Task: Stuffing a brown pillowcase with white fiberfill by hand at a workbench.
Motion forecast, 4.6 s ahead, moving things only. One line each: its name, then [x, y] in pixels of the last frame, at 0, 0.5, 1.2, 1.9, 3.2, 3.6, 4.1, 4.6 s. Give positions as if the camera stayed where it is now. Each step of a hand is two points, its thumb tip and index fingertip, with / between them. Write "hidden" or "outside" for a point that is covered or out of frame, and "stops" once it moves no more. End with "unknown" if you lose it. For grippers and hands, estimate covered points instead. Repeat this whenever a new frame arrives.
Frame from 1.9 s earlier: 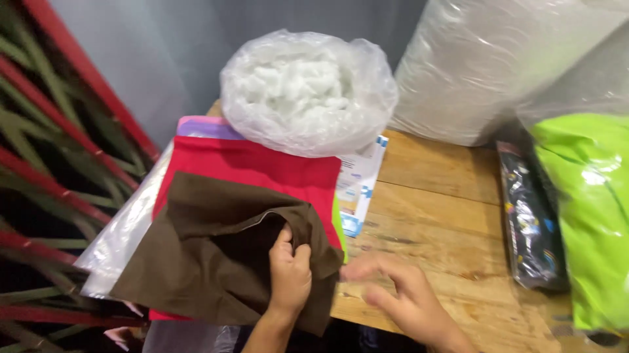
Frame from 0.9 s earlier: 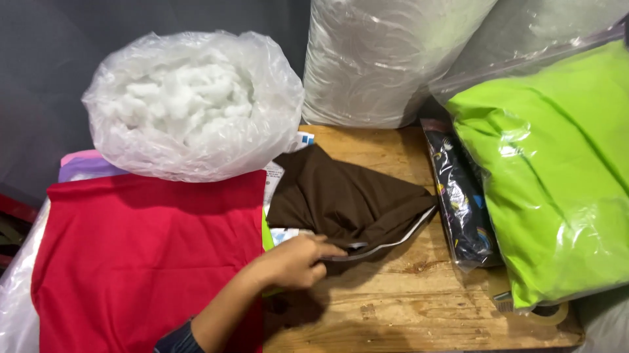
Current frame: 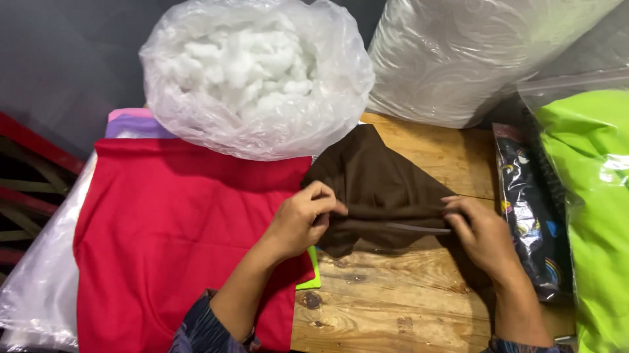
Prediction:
brown pillowcase: [378, 196] [381, 196] [362, 191] [388, 216] [396, 217] [378, 228] [381, 228] [378, 245]
left hand: [327, 219]/[342, 211] [303, 210]/[312, 189] [287, 177]/[295, 170] [314, 194]/[325, 183] [313, 215]/[319, 198] [345, 211]/[343, 196] [298, 213]/[317, 190] [342, 240]/[355, 196]
right hand: [448, 216]/[444, 212] [473, 199]/[468, 195] [452, 228]/[436, 210] [472, 239]/[460, 209] [460, 220]/[452, 215] [410, 232]/[421, 198] [435, 238]/[437, 218] [433, 225]/[435, 210]

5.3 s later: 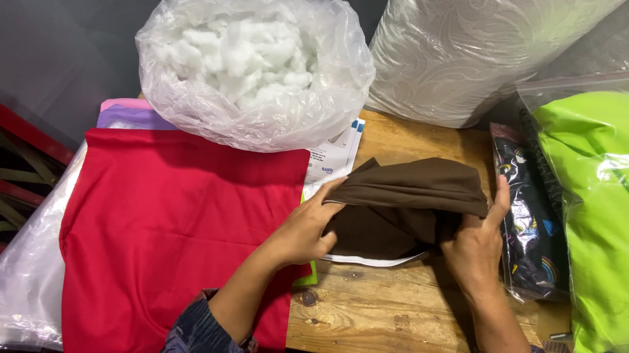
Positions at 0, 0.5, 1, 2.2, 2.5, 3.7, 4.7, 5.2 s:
brown pillowcase: [405, 211] [394, 230] [357, 217] [370, 200] [401, 209] [383, 214] [384, 224] [401, 226]
left hand: [328, 233]/[349, 207] [349, 229]/[358, 228] [304, 181]/[308, 169] [278, 189]/[274, 157] [323, 217]/[348, 198] [320, 211]/[313, 208] [317, 211]/[332, 199] [308, 209]/[324, 199]
right hand: [457, 234]/[469, 184] [383, 247]/[406, 236] [385, 264]/[388, 263] [432, 223]/[447, 218] [470, 235]/[476, 200] [442, 224]/[448, 220] [460, 230]/[470, 240] [500, 241]/[499, 220]

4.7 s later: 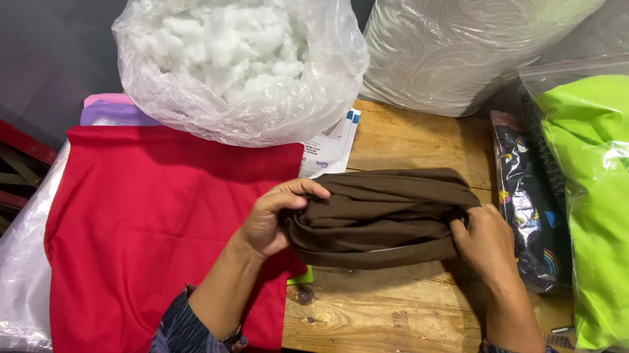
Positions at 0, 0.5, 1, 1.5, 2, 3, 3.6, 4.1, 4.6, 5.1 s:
brown pillowcase: [381, 218] [401, 219] [390, 231] [398, 228] [383, 225] [384, 219] [391, 229] [393, 226] [393, 228] [377, 231]
left hand: [310, 207]/[326, 194] [303, 204]/[319, 193] [332, 255]/[335, 229] [353, 216]/[346, 207] [333, 253]/[338, 204] [329, 216]/[334, 213] [342, 228]/[340, 223] [323, 246]/[322, 215] [351, 244]/[352, 222] [364, 240]/[364, 204]
right hand: [460, 222]/[470, 232] [502, 234]/[501, 212] [449, 226]/[463, 208] [445, 215]/[449, 198] [416, 239]/[418, 184] [396, 241]/[393, 218] [399, 242]/[392, 231] [406, 235]/[422, 216] [407, 228]/[406, 204] [427, 218]/[426, 199]

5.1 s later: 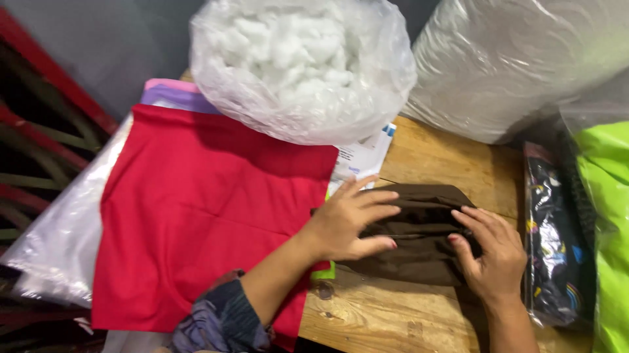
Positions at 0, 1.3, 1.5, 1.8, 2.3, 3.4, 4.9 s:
clump of white fiberfill: hidden hidden hidden [302, 24] [290, 48] [320, 53] [401, 173]
left hand: [392, 245]/[395, 211] [268, 70]/[271, 46] [254, 58]/[267, 32] [265, 67]/[279, 50] [278, 53]/[283, 50] [310, 37]/[316, 30] [390, 169]/[400, 144]
right hand: [453, 233]/[454, 215] [282, 77]/[276, 43] [285, 52]/[280, 49] [310, 23]/[299, 7] [296, 58]/[295, 46] [285, 63]/[304, 25] [422, 161]/[416, 147]

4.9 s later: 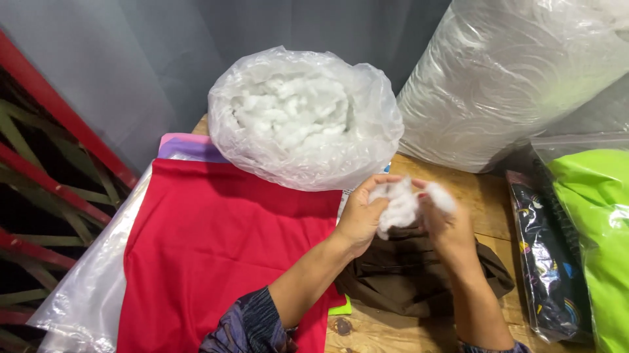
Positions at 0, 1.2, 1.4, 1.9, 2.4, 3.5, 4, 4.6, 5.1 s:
clump of white fiberfill: [401, 204] [379, 210] [380, 211] [379, 213] [403, 236] [398, 233] [393, 225] [406, 238] [409, 246]
left hand: [391, 200]/[397, 178] [374, 202]/[376, 192] [375, 204]/[379, 188] [372, 209]/[380, 190] [396, 237]/[408, 203] [401, 234]/[402, 219] [389, 230]/[393, 218] [396, 232]/[414, 227] [413, 256]/[412, 249]
right hand: [419, 193]/[411, 180] [426, 209]/[413, 190] [413, 215]/[414, 194] [440, 223]/[434, 204] [434, 240]/[427, 218] [415, 255]/[418, 246] [449, 250]/[447, 234] [433, 247]/[434, 244] [424, 247]/[424, 244]

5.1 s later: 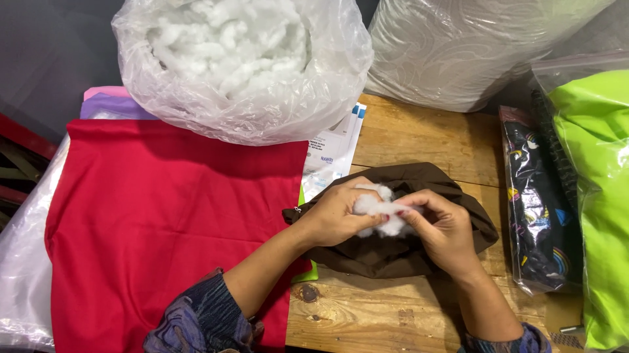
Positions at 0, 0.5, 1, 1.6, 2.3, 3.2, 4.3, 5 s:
clump of white fiberfill: [380, 209] [379, 207] [381, 200] [385, 203] [374, 203] [389, 212] [385, 218] [359, 207]
left hand: [384, 221]/[384, 213] [381, 214]/[381, 208] [365, 210]/[368, 198] [375, 222]/[386, 191] [368, 208]/[371, 195] [382, 214]/[372, 218] [380, 226]/[380, 230] [370, 212]/[376, 187]
right hand: [397, 209]/[398, 206] [389, 214]/[391, 207] [456, 200]/[458, 196] [416, 208]/[414, 185] [389, 220]/[396, 192] [418, 199]/[420, 198] [399, 220]/[399, 214] [381, 237]/[374, 228]

